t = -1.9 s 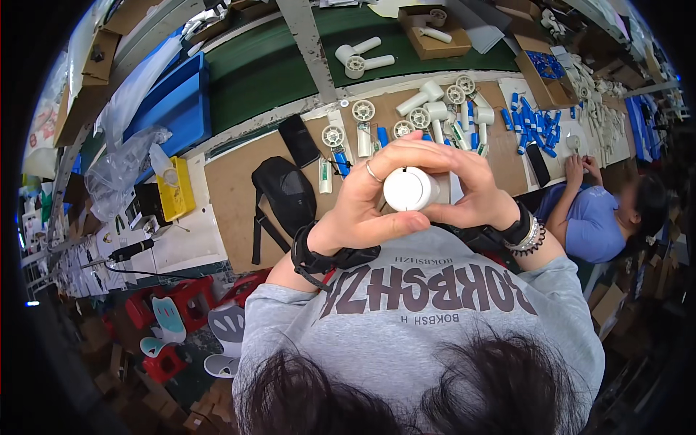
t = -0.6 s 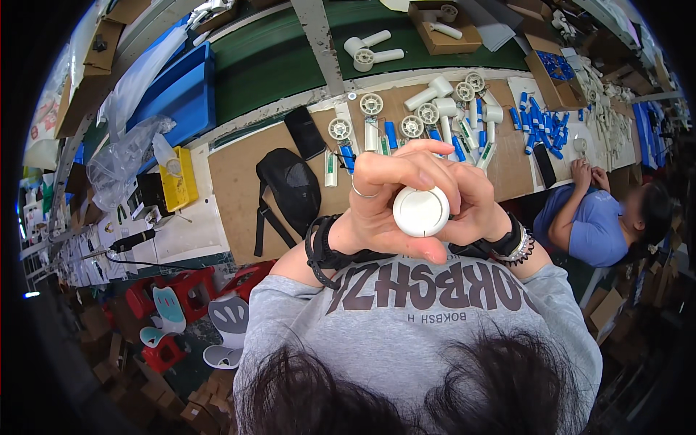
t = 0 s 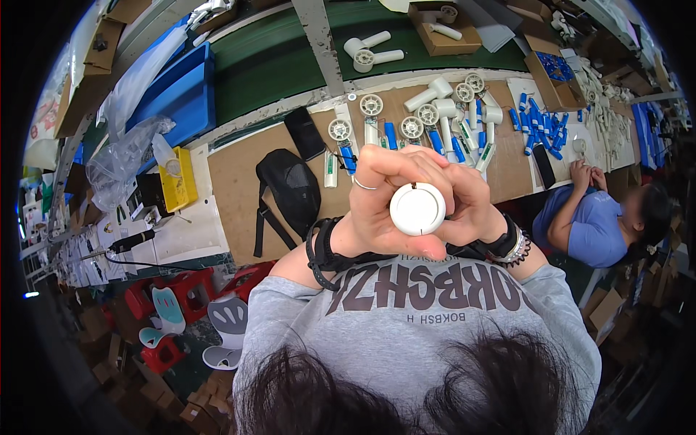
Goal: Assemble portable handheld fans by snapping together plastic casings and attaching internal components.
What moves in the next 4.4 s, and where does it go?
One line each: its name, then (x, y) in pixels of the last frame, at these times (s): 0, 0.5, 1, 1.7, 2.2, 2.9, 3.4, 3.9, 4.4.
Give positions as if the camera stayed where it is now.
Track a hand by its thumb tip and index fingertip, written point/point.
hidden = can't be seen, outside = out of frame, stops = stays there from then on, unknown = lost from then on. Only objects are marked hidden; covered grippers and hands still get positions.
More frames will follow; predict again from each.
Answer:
white handheld fan: (418, 209) (422, 195) (425, 187) (430, 196) (422, 188) (405, 178) (399, 173) (370, 174) (388, 173)
left hand: (435, 278)/(420, 177) (444, 262)/(416, 169) (450, 239)/(423, 162) (454, 251)/(429, 163) (461, 240)/(444, 171) (443, 224)/(419, 159) (435, 211)/(414, 159) (405, 202)/(386, 160) (419, 196)/(402, 165)
right hand: (411, 236)/(423, 196) (418, 239)/(421, 172) (417, 227)/(430, 192) (425, 237)/(435, 195) (417, 223)/(419, 178) outside outside outside unknown

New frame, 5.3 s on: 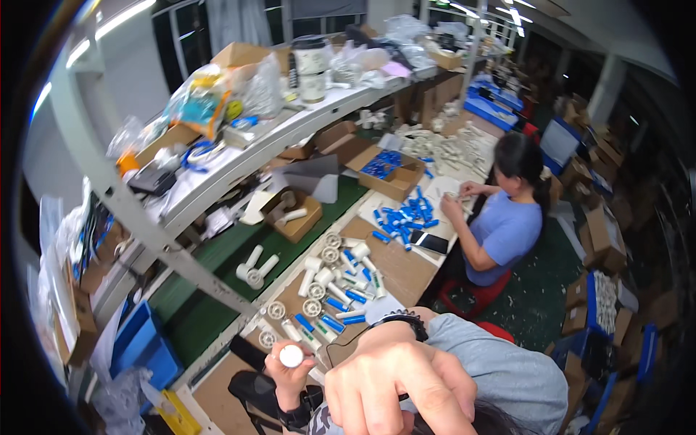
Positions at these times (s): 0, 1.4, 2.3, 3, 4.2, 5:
white handheld fan: (290, 357) (298, 362) (278, 391) (234, 403) (218, 416) (213, 416)
left hand: (319, 359)/(300, 346) (321, 363)/(300, 351) (298, 384)/(277, 381) (238, 394)/(234, 392) (219, 410)/(216, 411) (215, 409)/(212, 410)
right hand: (511, 418)/outside outside (302, 314)/(322, 318) (164, 373)/(145, 366) (68, 333)/(61, 332) unknown

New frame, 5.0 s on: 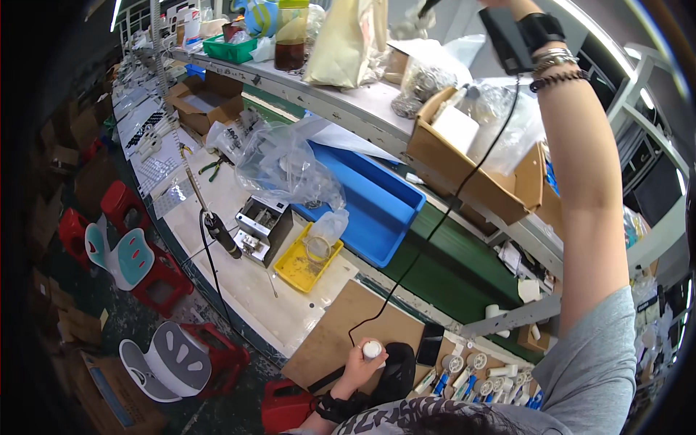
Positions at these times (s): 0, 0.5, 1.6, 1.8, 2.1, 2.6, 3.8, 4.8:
white handheld fan: (372, 350) (427, 378) (461, 433) stops
cloth-wrapped hammer: (419, 15) hidden outside outside outside outside outside outside
left hand: (386, 353)/(381, 348) (440, 386)/(431, 378) outside/(467, 432) outside/(465, 429) (461, 434)/(463, 427) (462, 434)/(463, 428) (459, 431)/(460, 425) (459, 430)/(460, 426)

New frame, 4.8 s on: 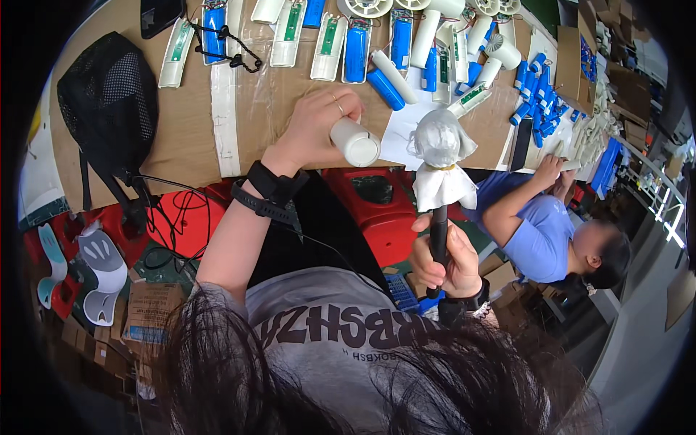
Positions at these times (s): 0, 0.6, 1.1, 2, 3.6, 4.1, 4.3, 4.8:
white handheld fan: (352, 140) (358, 138) (360, 136) (359, 135) (359, 145) (351, 157) (344, 163) (337, 163)
cloth-wrapped hammer: (440, 190) (436, 219) (499, 275) (455, 215) (522, 247) (449, 158) (428, 136) (409, 124)
right hand: (457, 227)/(414, 223) (429, 239)/(432, 225) (421, 238)/(424, 216) (436, 233)/(439, 215) (459, 240)/(461, 224) (441, 193)/(439, 172) (430, 170)/(428, 155) (376, 186)/(406, 140)

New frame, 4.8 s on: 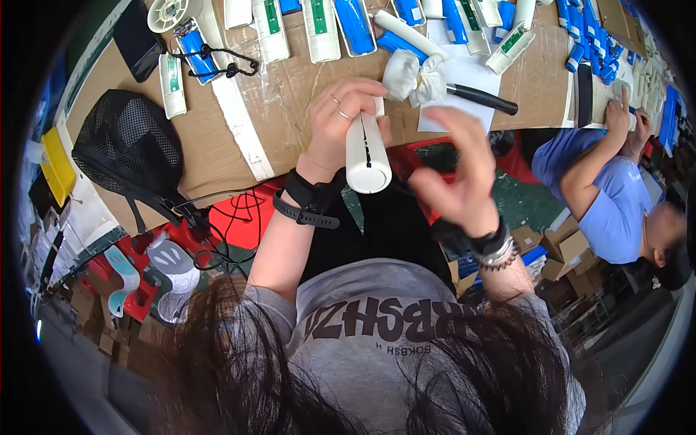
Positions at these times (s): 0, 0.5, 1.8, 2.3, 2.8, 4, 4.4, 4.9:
white handheld fan: (365, 148) (372, 154) (468, 217) (487, 224) (485, 230) (491, 284) (496, 285) (503, 270)
left hand: (387, 113)/(368, 113) (386, 117)/(378, 104) (450, 237)/(448, 167) (448, 236)/(454, 188) (437, 249)/(438, 205) (462, 288)/(472, 243) (482, 289)/(475, 220) (481, 273)/(455, 228)
right hand: (409, 170)/(433, 110) (335, 148)/(350, 119) (438, 269)/(501, 186) (457, 220)/(509, 201) (456, 229)/(501, 236) (507, 283)/(532, 292) (630, 228)/(567, 243) (634, 190)/(558, 253)

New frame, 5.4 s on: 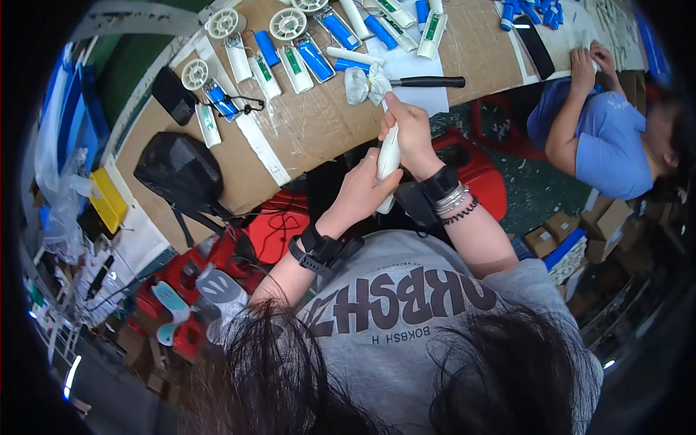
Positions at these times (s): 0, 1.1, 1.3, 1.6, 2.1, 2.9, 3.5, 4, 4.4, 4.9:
white handheld fan: (387, 165) (383, 150) (384, 148) (383, 148) (384, 143) (378, 152) (362, 174) (355, 194) (355, 191) (380, 168)
cloth-wrapped hammer: (394, 83) (409, 90) (401, 136) (437, 134) (429, 131) (376, 87) (346, 98) (327, 96) (333, 89) (366, 94)
left hand: (401, 173)/(383, 162) (384, 152)/(392, 154) (385, 151)/(393, 154) (384, 150)/(393, 153) (385, 146)/(393, 149) (381, 164)/(367, 155) (355, 168)/(386, 174) (336, 186)/(381, 213) (336, 180)/(384, 203) (390, 173)/(387, 167)
right hand: (389, 94)/(392, 126) (437, 107)/(430, 92) (432, 145)/(427, 137) (441, 150)/(439, 145) (440, 151)/(435, 142) (375, 125)/(389, 115) (360, 136)/(366, 118) (368, 149)/(363, 123) (371, 141)/(368, 115) (376, 142)/(385, 122)

